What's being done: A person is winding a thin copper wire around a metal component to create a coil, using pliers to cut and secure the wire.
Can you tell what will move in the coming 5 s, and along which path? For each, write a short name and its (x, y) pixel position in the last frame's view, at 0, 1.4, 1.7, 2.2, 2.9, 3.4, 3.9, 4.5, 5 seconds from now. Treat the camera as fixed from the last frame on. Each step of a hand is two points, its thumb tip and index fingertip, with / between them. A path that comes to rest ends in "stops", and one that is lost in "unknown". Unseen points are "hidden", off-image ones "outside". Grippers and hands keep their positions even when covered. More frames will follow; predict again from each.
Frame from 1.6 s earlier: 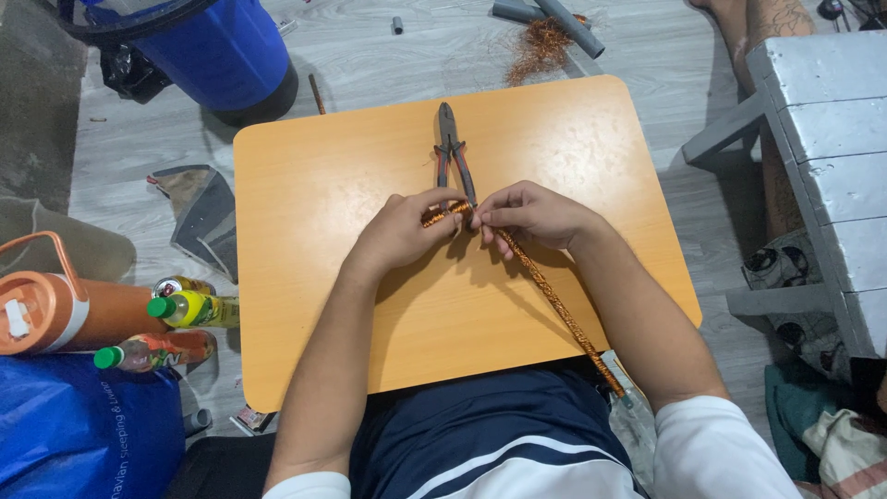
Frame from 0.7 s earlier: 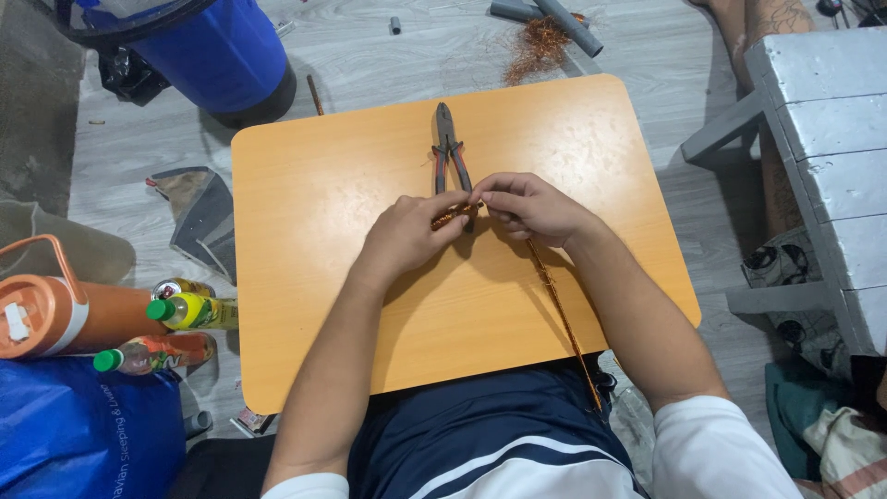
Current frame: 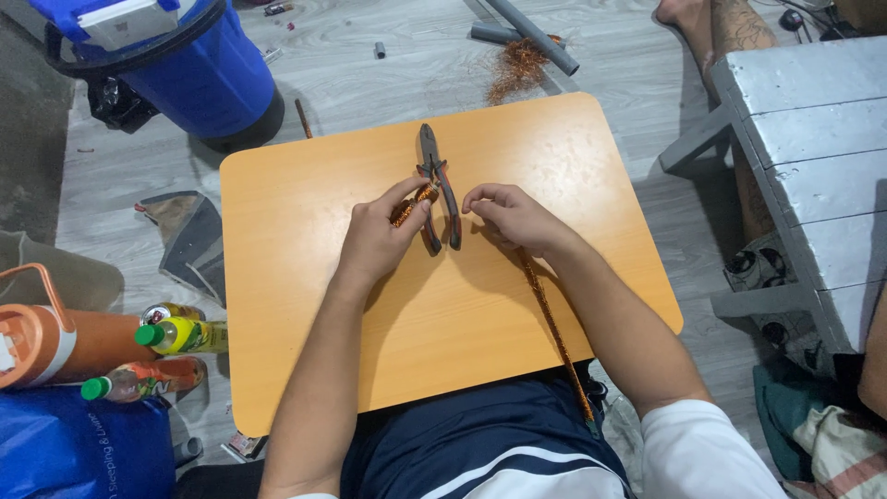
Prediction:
copper-wound metal rotor: (412, 207) (446, 263) (435, 241) (427, 205) (412, 194) (432, 210) (435, 212) (420, 199) (427, 208)
long stick wrapped in copper wire: (546, 313) (565, 319) (559, 314) (519, 311) (529, 284) (527, 274) (529, 262) (513, 253) (518, 300)
left hand: (426, 208)/(429, 184) (467, 273)/(458, 263) (456, 250)/(459, 224) (442, 209)/(444, 184) (425, 190)/(425, 165) (445, 214)/(448, 186) (448, 212)/(454, 187) (433, 198)/(435, 174) (445, 210)/(449, 182)
right hand: (474, 205)/(463, 208) (466, 229)/(463, 238) (468, 225)/(459, 227) (463, 213)/(456, 212) (465, 201)/(449, 216) (476, 185)/(461, 191) (499, 164)/(485, 171) (526, 151)/(514, 155) (483, 213)/(473, 226)

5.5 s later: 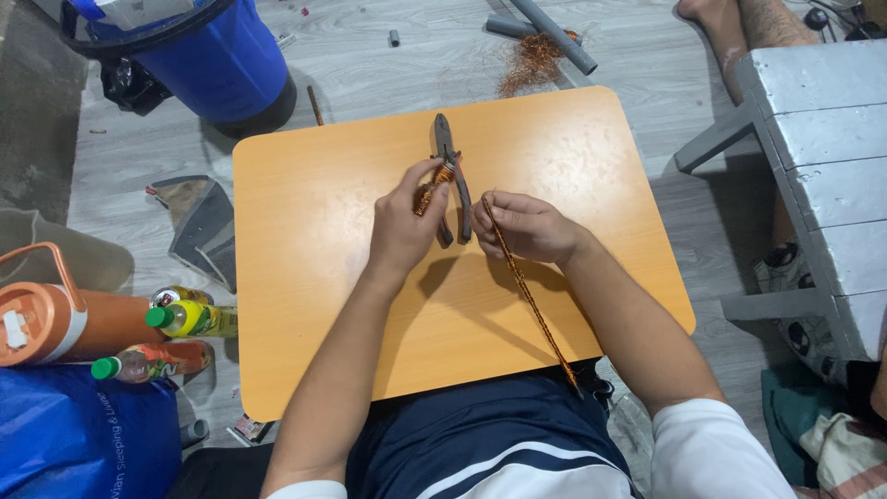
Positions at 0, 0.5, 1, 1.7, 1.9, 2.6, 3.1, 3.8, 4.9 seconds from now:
copper-wound metal rotor: (430, 191) (407, 171) (427, 178) (424, 174) (424, 165) (414, 141) (380, 132) (346, 120) (345, 128)
long stick wrapped in copper wire: (529, 297) (535, 285) (534, 292) (569, 282) (591, 284) (638, 278) (675, 275) (753, 304) (738, 228)
left hand: (446, 187)/(442, 164) (414, 167)/(410, 149) (436, 171)/(432, 150) (426, 169)/(421, 144) (422, 162)/(416, 136) (405, 127)/(400, 106) (372, 116)/(366, 97) (331, 100)/(328, 84) (334, 114)/(335, 98)
right hand: (491, 207)/(484, 222) (517, 191)/(499, 200) (558, 207)/(556, 238) (583, 244)/(577, 239) (583, 262)/(591, 261) (581, 238)/(615, 238) (608, 254)/(635, 244) (635, 260)/(702, 237) (723, 175)/(698, 168)

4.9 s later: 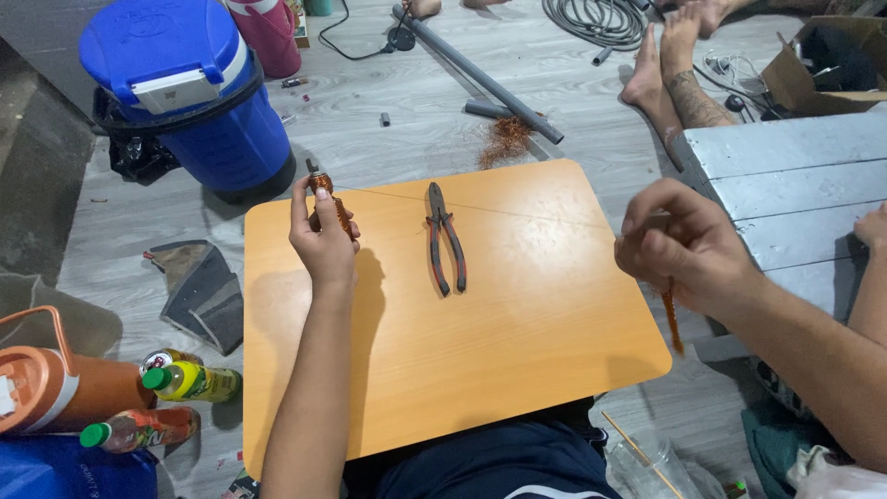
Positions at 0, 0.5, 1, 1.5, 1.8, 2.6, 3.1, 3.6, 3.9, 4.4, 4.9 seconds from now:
copper-wound metal rotor: (330, 204) (312, 205) (311, 208) (305, 208) (284, 187) (243, 150) (274, 190) (277, 221) (260, 227) (225, 242) (225, 245)
long stick wrapped in copper wire: (665, 284) (705, 360) (658, 324) (681, 305) (676, 351) (701, 351) (680, 297) (643, 295) (595, 299) (579, 331) (571, 333)
left hand: (320, 193)/(322, 179) (305, 194)/(303, 179) (303, 195)/(302, 181) (296, 195)/(299, 182) (277, 173)/(277, 157) (234, 138)/(232, 115) (268, 177)/(272, 160) (272, 208)/(274, 192) (256, 216)/(255, 201) (208, 225)/(207, 210) (205, 226)/(209, 214)
right hand: (646, 242)/(628, 236) (642, 363)/(652, 302) (627, 314)/(667, 331) (631, 289)/(648, 292) (598, 386)/(639, 370) (717, 289)/(722, 277) (727, 188)/(731, 183) (676, 190)/(673, 200) (623, 189)/(628, 196) (564, 219)/(566, 218) (564, 215)/(571, 218)

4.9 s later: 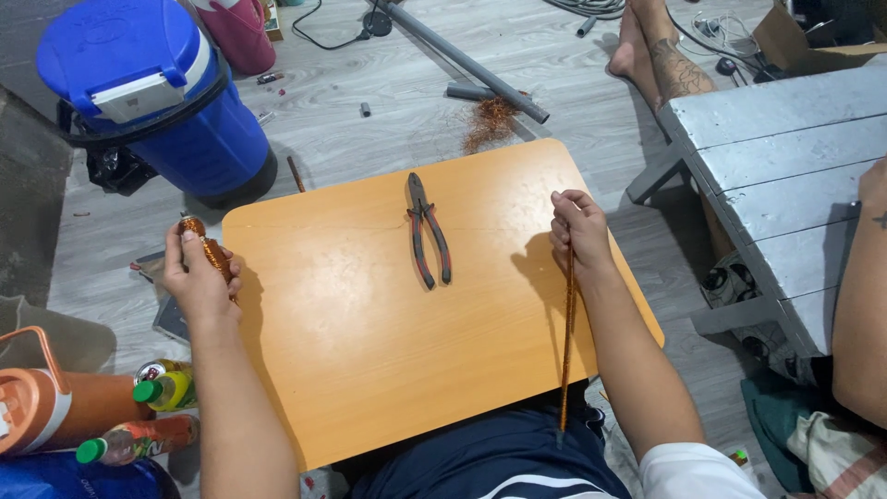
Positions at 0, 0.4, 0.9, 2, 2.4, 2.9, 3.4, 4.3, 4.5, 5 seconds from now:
copper-wound metal rotor: (208, 251) (196, 253) (178, 260) (177, 261) (149, 273) (125, 268) (123, 267) (40, 301) (29, 309) (23, 310)
long stick wrapped in copper wire: (568, 316) (577, 327) (589, 329) (665, 338) (667, 331) (669, 322) (697, 336) (701, 358) (682, 349) (673, 322)
left hand: (186, 234)/(189, 220) (178, 238)/(172, 223) (157, 250)/(149, 236) (155, 251)/(146, 237) (130, 265)/(115, 250) (102, 257)/(103, 242) (100, 256)/(97, 240) (25, 288)/(22, 274) (17, 295)/(12, 280) (11, 293)/(39, 313)
right hand: (555, 195)/(562, 199) (555, 201)/(563, 209) (528, 225)/(539, 235) (649, 295)/(641, 292) (571, 310)/(584, 314) (611, 339)/(605, 335) (627, 381)/(669, 370) (609, 374)/(632, 374) (611, 343)/(626, 353) (628, 287)/(623, 288)

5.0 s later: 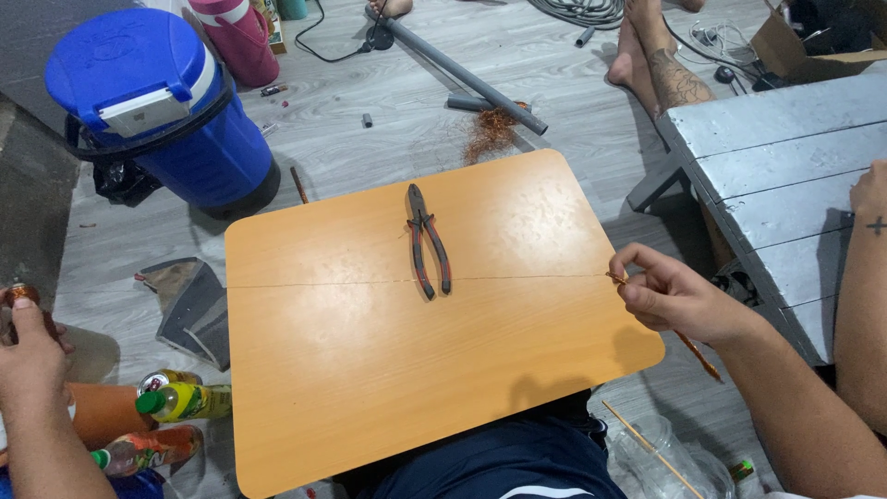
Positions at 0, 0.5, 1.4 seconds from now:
long stick wrapped in copper wire: (669, 324) (669, 318) (693, 332)
left hand: (19, 299)/(46, 319) (35, 314)/(27, 299) (38, 318)/(30, 304)
right hand: (625, 290)/(620, 291) (662, 282)/(642, 269) (721, 285)/(694, 325)

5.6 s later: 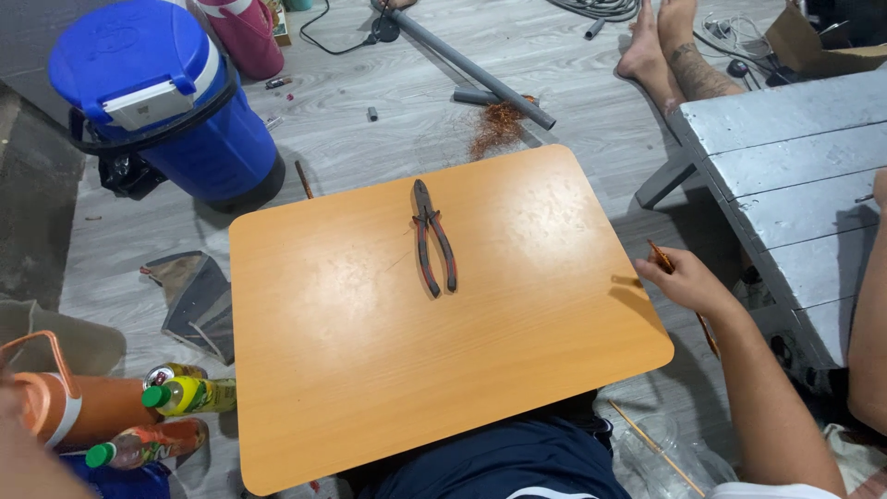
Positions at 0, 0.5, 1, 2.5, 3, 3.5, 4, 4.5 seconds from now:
copper-wound metal rotor: hidden (250, 230) (346, 236) (429, 287) (430, 288) (424, 273) (404, 244) (357, 261)
long stick wrapped in copper wire: (693, 305) (652, 288) (640, 380) hidden hidden hidden hidden hidden
right hand: (637, 258)/(651, 278) (636, 227)/(632, 253) (649, 270)/(641, 280) (440, 264)/(443, 282) (446, 257)/(456, 275) (447, 242)/(443, 252) (433, 243)/(419, 240) (378, 246)/(374, 253)

